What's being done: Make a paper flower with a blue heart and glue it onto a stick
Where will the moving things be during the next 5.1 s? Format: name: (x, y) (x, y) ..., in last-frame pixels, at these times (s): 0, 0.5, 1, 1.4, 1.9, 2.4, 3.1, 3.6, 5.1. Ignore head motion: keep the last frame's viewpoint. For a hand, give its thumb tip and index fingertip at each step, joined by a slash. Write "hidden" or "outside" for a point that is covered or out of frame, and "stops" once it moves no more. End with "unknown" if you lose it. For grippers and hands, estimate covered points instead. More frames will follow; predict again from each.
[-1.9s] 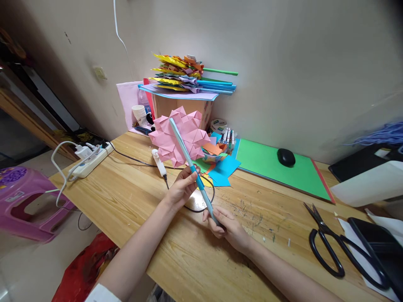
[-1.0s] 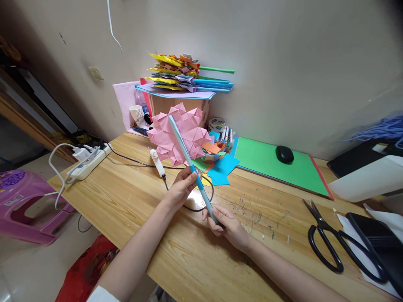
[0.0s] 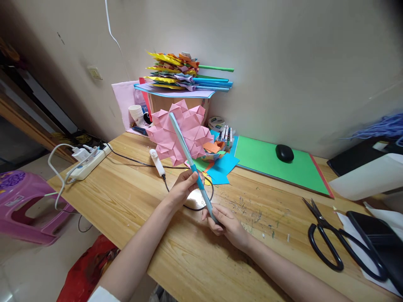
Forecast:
layered paper flower with blue heart on a stick: (184, 148) (186, 146) (198, 142) (199, 144) (192, 146) stops
left hand: (197, 172)/(201, 181) (199, 173)/(202, 179) (208, 177)/(212, 174) (207, 174)/(213, 175) (196, 168)/(203, 170) (195, 166)/(200, 171) (198, 169)/(205, 168) (197, 168)/(202, 166) (196, 166)/(197, 165)
right hand: (212, 207)/(202, 218) (213, 206)/(203, 213) (212, 205)/(211, 208) (213, 205)/(209, 211) (210, 209)/(207, 215) (210, 210)/(206, 217) (211, 209)/(206, 214) (210, 208)/(206, 214) (211, 205)/(207, 211)

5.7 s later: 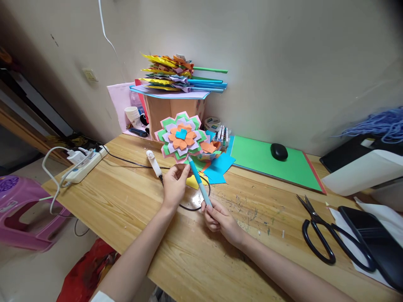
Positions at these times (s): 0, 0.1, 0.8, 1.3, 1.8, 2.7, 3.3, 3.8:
layered paper flower with blue heart on a stick: (185, 148) (185, 148) (209, 141) (212, 140) (214, 139) (288, 91) (183, 126) (193, 141)
left hand: (192, 166)/(191, 168) (192, 166)/(191, 167) (214, 190)/(214, 185) (216, 188)/(214, 186) (214, 187)/(213, 191) (228, 126)/(230, 126) (210, 153)/(209, 152) (216, 170)/(216, 167)
right hand: (208, 205)/(204, 211) (208, 205)/(204, 212) (216, 195)/(211, 201) (215, 193)/(212, 198) unknown

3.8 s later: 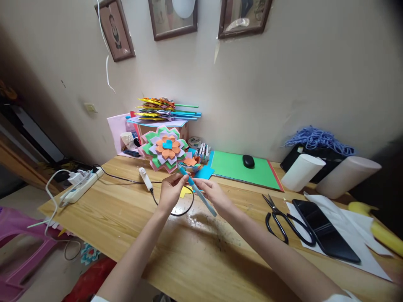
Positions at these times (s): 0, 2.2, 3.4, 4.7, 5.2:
layered paper flower with blue heart on a stick: (173, 157) (160, 154) (166, 161) (185, 159) (206, 163)
blue rectangular paper strip: (205, 172) (205, 172) (201, 189) (209, 211) (215, 216)
left hand: (189, 176)/(191, 174) (177, 169)/(178, 168) (181, 173)/(182, 173) (198, 184)/(198, 177) (203, 189)/(204, 179)
right hand: (196, 181)/(191, 184) (210, 169)/(208, 163) (206, 182)/(209, 178) (196, 203)/(199, 203) (200, 207)/(207, 203)

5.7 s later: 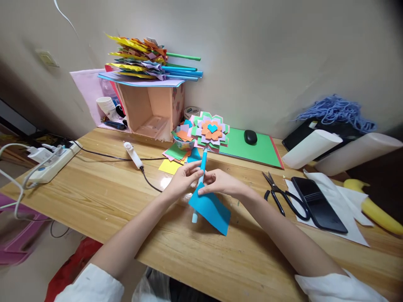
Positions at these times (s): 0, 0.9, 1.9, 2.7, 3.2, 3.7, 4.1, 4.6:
layered paper flower with blue heart on a stick: (208, 141) (200, 137) (197, 138) (200, 138) (184, 130) (134, 140) (136, 142) (136, 147)
blue rectangular paper strip: (211, 208) (214, 203) (223, 203) (222, 197) (214, 181) (199, 159) (201, 156) (201, 156)
left hand: (205, 172)/(206, 160) (203, 172)/(199, 173) (205, 175)/(198, 167) (206, 183)/(202, 167) (202, 174)/(196, 160) (191, 159)/(180, 153) (190, 158)/(180, 154) (192, 161)/(183, 156)
right hand: (199, 196)/(204, 190) (196, 188)/(203, 182) (199, 191)/(213, 177) (204, 186)/(217, 174) (210, 168)/(214, 163) (201, 168)/(198, 166) (204, 165)/(199, 165) (207, 162)/(209, 159)

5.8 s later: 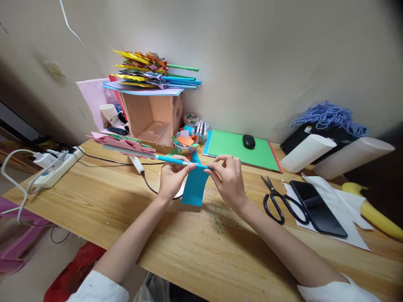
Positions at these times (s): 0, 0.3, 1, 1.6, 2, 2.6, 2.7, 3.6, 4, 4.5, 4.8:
layered paper flower with blue heart on a stick: (138, 150) (139, 149) (143, 144) (146, 147) (143, 145) (142, 142) (140, 142) (142, 146) (139, 148) (131, 160) (127, 161)
blue rectangular paper strip: (195, 185) (202, 196) (197, 196) (187, 197) (186, 197) (188, 202) (189, 203) (188, 191) (185, 202) (191, 202) (192, 202)
left hand: (195, 165)/(188, 163) (195, 167)/(188, 164) (196, 172)/(188, 164) (190, 176)/(190, 167) (191, 172)/(190, 166) (194, 175)/(190, 168) (194, 177)/(191, 169) (194, 179)/(192, 173) (192, 178)/(191, 172) stops
right hand: (209, 169)/(206, 167) (203, 173)/(198, 168) (204, 174)/(193, 165) (200, 180)/(189, 170) (200, 179)/(191, 170) (198, 177)/(194, 178) (198, 178)/(193, 177) (199, 184)/(190, 181) (200, 184)/(189, 175) (201, 183)/(190, 170) (199, 181)/(190, 168)

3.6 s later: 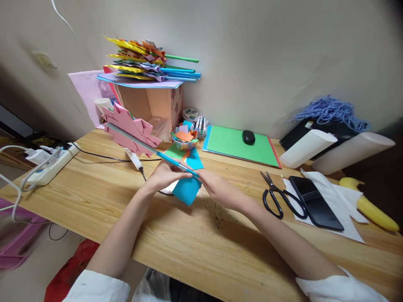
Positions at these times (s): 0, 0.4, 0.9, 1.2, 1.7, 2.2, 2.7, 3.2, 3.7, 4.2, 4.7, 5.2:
layered paper flower with blue heart on a stick: (139, 141) (136, 144) (127, 156) (124, 157) (139, 139) (144, 125) (137, 132) (137, 144) (134, 143) (138, 146) (136, 142) (135, 141)
blue rectangular paper strip: (187, 188) (184, 198) (191, 199) (191, 198) (188, 190) (184, 188) (184, 187) (190, 187) (191, 184) (192, 184) (190, 183) (188, 184)
left hand: (194, 176)/(191, 170) (191, 174)/(191, 168) (191, 175)/(193, 169) (191, 173)/(193, 167) (194, 172)/(193, 165) (195, 168)/(192, 171) stops
right hand: (199, 181)/(189, 177) (199, 180)/(188, 171) (201, 179)/(189, 166) (199, 177)/(189, 165) (199, 174)/(196, 175) (199, 172)/(194, 170) (201, 173)/(192, 164) (204, 174)/(194, 162) (202, 171)/(197, 164) (202, 172)/(199, 169) (203, 171)/(194, 168) (203, 174)/(192, 163)

